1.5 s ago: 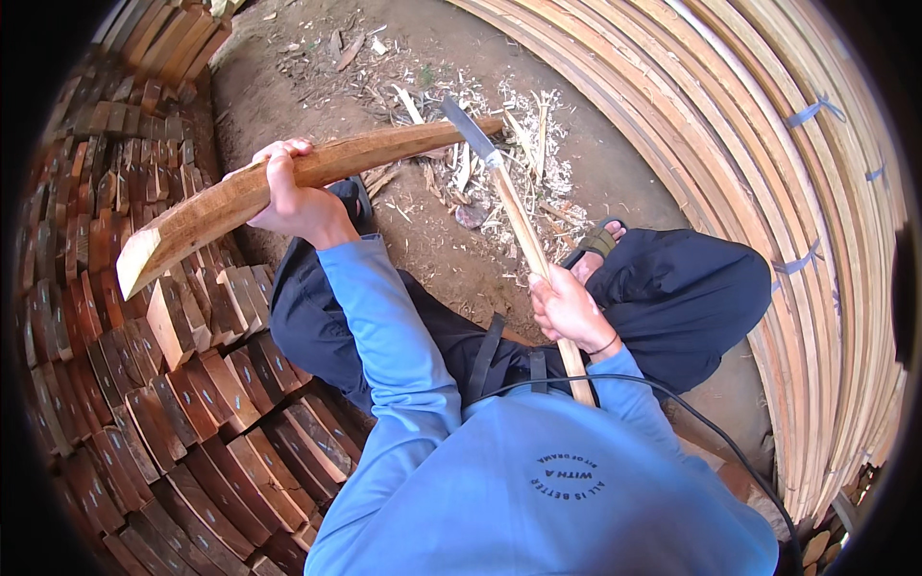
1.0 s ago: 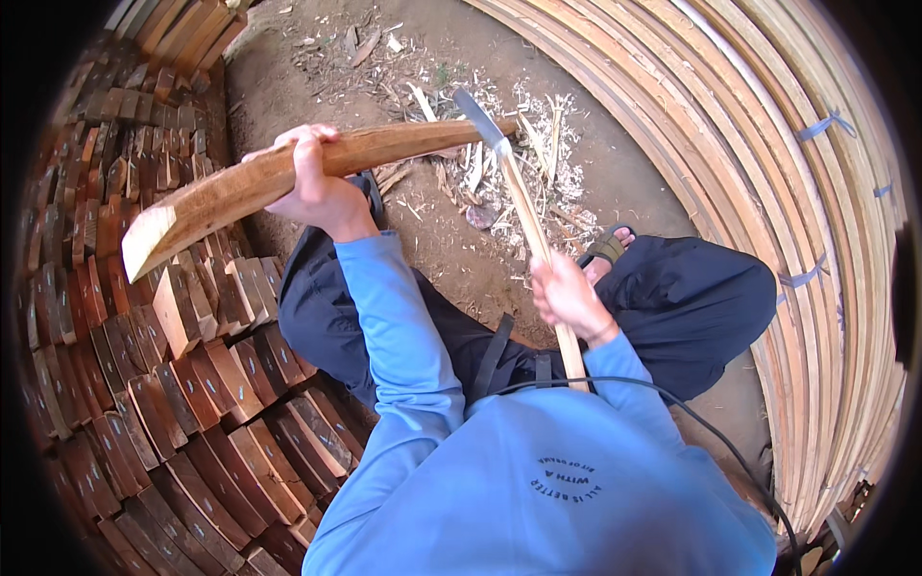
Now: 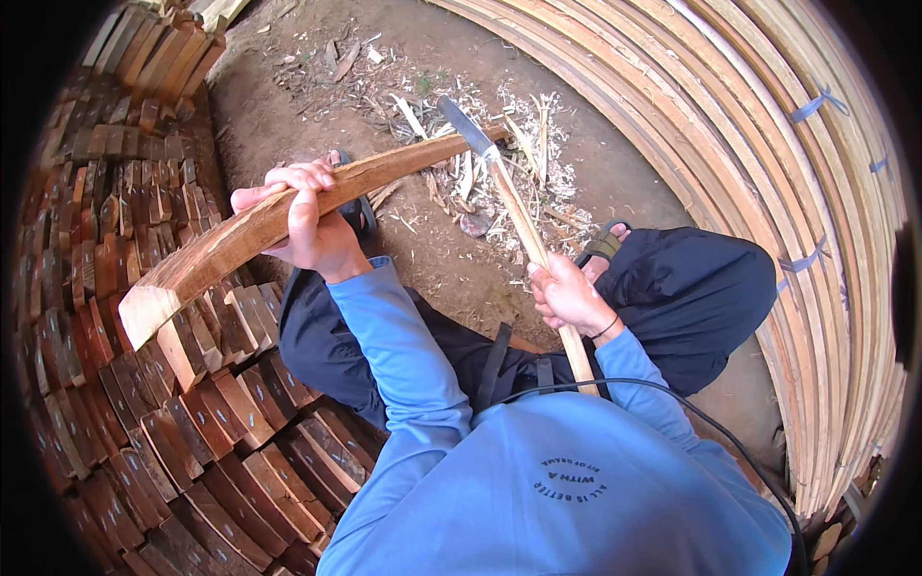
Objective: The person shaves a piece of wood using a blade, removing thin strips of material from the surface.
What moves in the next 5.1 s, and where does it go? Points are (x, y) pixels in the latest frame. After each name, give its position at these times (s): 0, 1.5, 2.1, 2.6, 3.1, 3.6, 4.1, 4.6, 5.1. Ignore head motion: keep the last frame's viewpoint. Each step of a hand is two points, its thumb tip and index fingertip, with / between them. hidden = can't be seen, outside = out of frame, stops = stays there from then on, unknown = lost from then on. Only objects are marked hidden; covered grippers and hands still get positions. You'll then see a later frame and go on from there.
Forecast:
curved piece of wood: (303, 203) (303, 196) (299, 191) (292, 191) (287, 182) (285, 193) (293, 195) (307, 213) (309, 211)
long wooden-handled knife: (527, 238) (525, 241) (527, 245) (536, 254) (531, 234) (535, 246) (539, 218) (519, 244) (521, 247)
left hand: (302, 190)/(274, 192) (266, 186)/(272, 186) (283, 170)/(282, 174) (272, 170)/(269, 172) (287, 155)/(284, 157) (285, 158)/(285, 160) (301, 161)/(268, 174) (260, 222)/(264, 218) (258, 223)/(264, 217)
right hand: (530, 269)/(534, 279) (522, 260)/(526, 266) (531, 271)/(534, 282) (537, 277)/(540, 289) (530, 263)/(530, 271) (532, 277)/(538, 287) (538, 244)/(544, 255) (522, 277)/(522, 284) (522, 280)/(523, 285)

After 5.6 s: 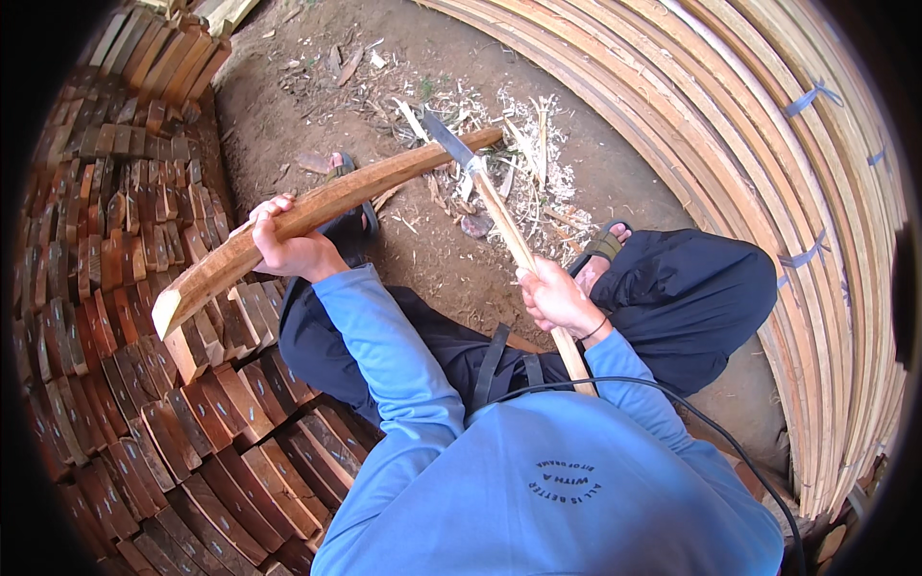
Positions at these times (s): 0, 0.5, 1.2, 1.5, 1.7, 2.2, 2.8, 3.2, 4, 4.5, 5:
curved piece of wood: (311, 209) (309, 204) (301, 195) (299, 195) (302, 195) (305, 206) (301, 177) (305, 162) (301, 155) (305, 168) (309, 181)
left hand: (263, 217)/(269, 213) (281, 201)/(270, 205) (281, 182)/(264, 192) (288, 182)/(274, 188) (297, 175)/(279, 182) (334, 168)/(304, 180) (302, 143)/(290, 150) (310, 135)/(291, 145) (292, 130)/(296, 130) (288, 146)/(282, 152) (291, 170)/(271, 177)
right hand: (520, 276)/(521, 282) (516, 264)/(520, 275) (527, 275)/(530, 288) (521, 269)/(525, 281) (523, 265)/(527, 277) (529, 260)/(529, 272) (531, 262)/(532, 280) (526, 257)/(528, 269) (526, 268)/(530, 278) stops

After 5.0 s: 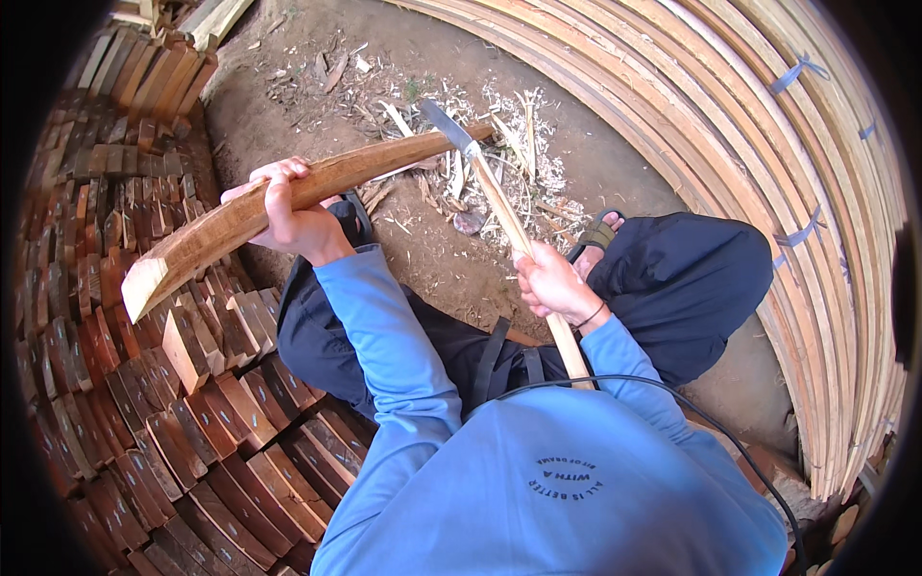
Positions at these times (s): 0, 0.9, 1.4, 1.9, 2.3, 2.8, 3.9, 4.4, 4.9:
curved piece of wood: (294, 189) (299, 207) (315, 219) (308, 191) (303, 183) (298, 170) (293, 198) (286, 199) (283, 187)
long wooden-handled knife: (517, 236) (506, 235) (483, 242) (506, 235) (516, 233) (524, 235) (509, 233) (518, 247) (515, 235)
left hand: (275, 180)/(257, 188) (265, 219)/(247, 219) (247, 256)/(239, 249) (257, 194)/(250, 201) (283, 166)/(269, 172) (288, 145)/(274, 153) (275, 180)/(267, 184) (270, 178)/(262, 179) (277, 162)/(271, 163)
right hand: (516, 262)/(518, 269) (502, 251)/(504, 262) (484, 263)/(488, 270) (504, 260)/(507, 270) (512, 252)/(519, 266) (518, 248)/(522, 260) (509, 256)/(511, 264) (517, 271)/(519, 284) (516, 258)/(519, 268)

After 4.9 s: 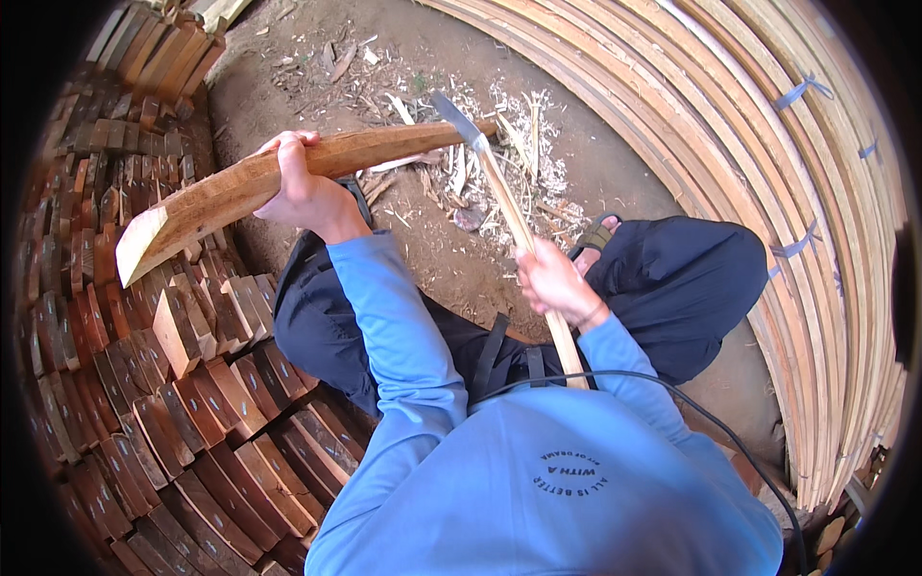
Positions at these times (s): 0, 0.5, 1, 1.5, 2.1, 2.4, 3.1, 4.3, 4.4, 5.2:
curved piece of wood: (294, 166) (298, 172) (295, 187) (296, 171) (297, 176) (294, 174) (296, 159) (305, 182) (304, 180) (292, 137)
left hand: (290, 139)/(284, 140) (287, 148)/(281, 149) (278, 162)/(270, 166) (280, 153)/(274, 153) (280, 154)/(269, 159) (281, 152)/(274, 152) (292, 132)/(284, 134) (273, 175)/(264, 179) (273, 172)/(265, 176) (263, 116)/(265, 118)
right hand: (519, 255)/(522, 265) (513, 246)/(518, 260) (520, 265)/(523, 278) (521, 252)/(527, 261) (524, 265)/(529, 279) (519, 257)/(523, 267) (522, 244)/(527, 256) (502, 239)/(505, 247) (502, 237)/(505, 245) (516, 247)/(519, 253)

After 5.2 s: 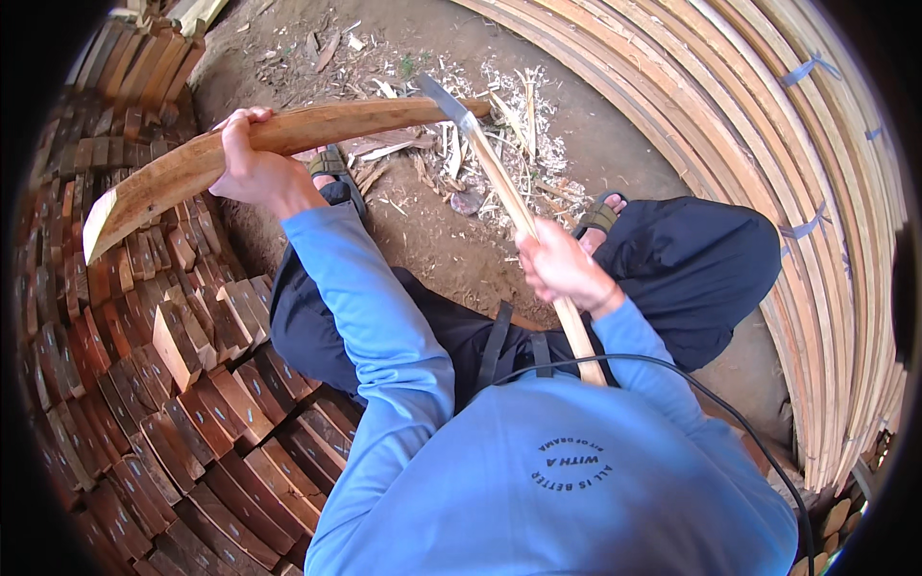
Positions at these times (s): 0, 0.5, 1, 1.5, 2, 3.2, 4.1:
curved piece of wood: (271, 137) (263, 134) (265, 147) (272, 181) (269, 180) (263, 160) (271, 171)
long wooden-handled knife: (524, 223) (514, 220) (517, 211) (508, 209) (508, 206) (519, 219) (513, 222)
left hand: (238, 119)/(240, 121) (247, 108)/(248, 110) (263, 120)/(261, 120) (261, 162)/(243, 172) (264, 164)/(246, 165) (259, 131)/(251, 132) (251, 151)/(238, 159)
right hand: (516, 233)/(520, 240) (508, 240)/(512, 250) (512, 234)/(517, 243) (505, 228)/(510, 238) (511, 233)/(512, 241) (519, 251)/(523, 261) (512, 255)/(517, 264)

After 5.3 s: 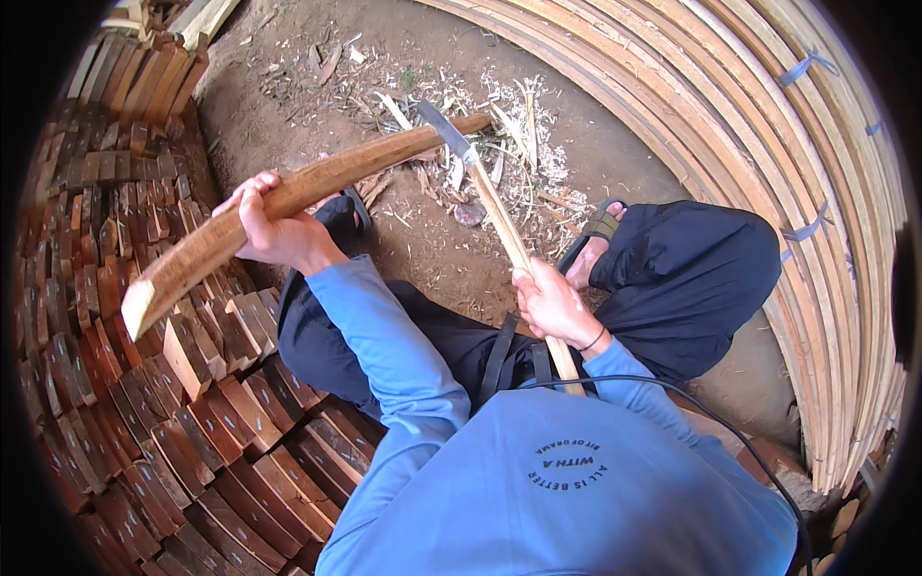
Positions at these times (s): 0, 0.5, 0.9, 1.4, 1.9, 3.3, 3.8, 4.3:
curved piece of wood: (291, 196) (278, 170) (269, 168) (270, 162) (270, 171) (269, 180) (274, 189) (266, 173)
long wooden-handled knife: (511, 240) (519, 222) (525, 236) (518, 222) (517, 231) (519, 225) (522, 219) (524, 231)
left hand: (251, 192)/(243, 195) (276, 146)/(268, 148) (262, 144)/(257, 144) (273, 127)/(273, 127) (269, 140)/(261, 142) (271, 149)/(260, 152) (259, 172)/(249, 180) (252, 152)/(246, 155)
right hand: (515, 272)/(517, 283) (520, 246)/(524, 259) (523, 261)/(524, 271) (518, 238)/(518, 251) (515, 258)/(516, 267) (515, 240)/(515, 248) (521, 239)/(521, 249) (525, 268)/(527, 276)

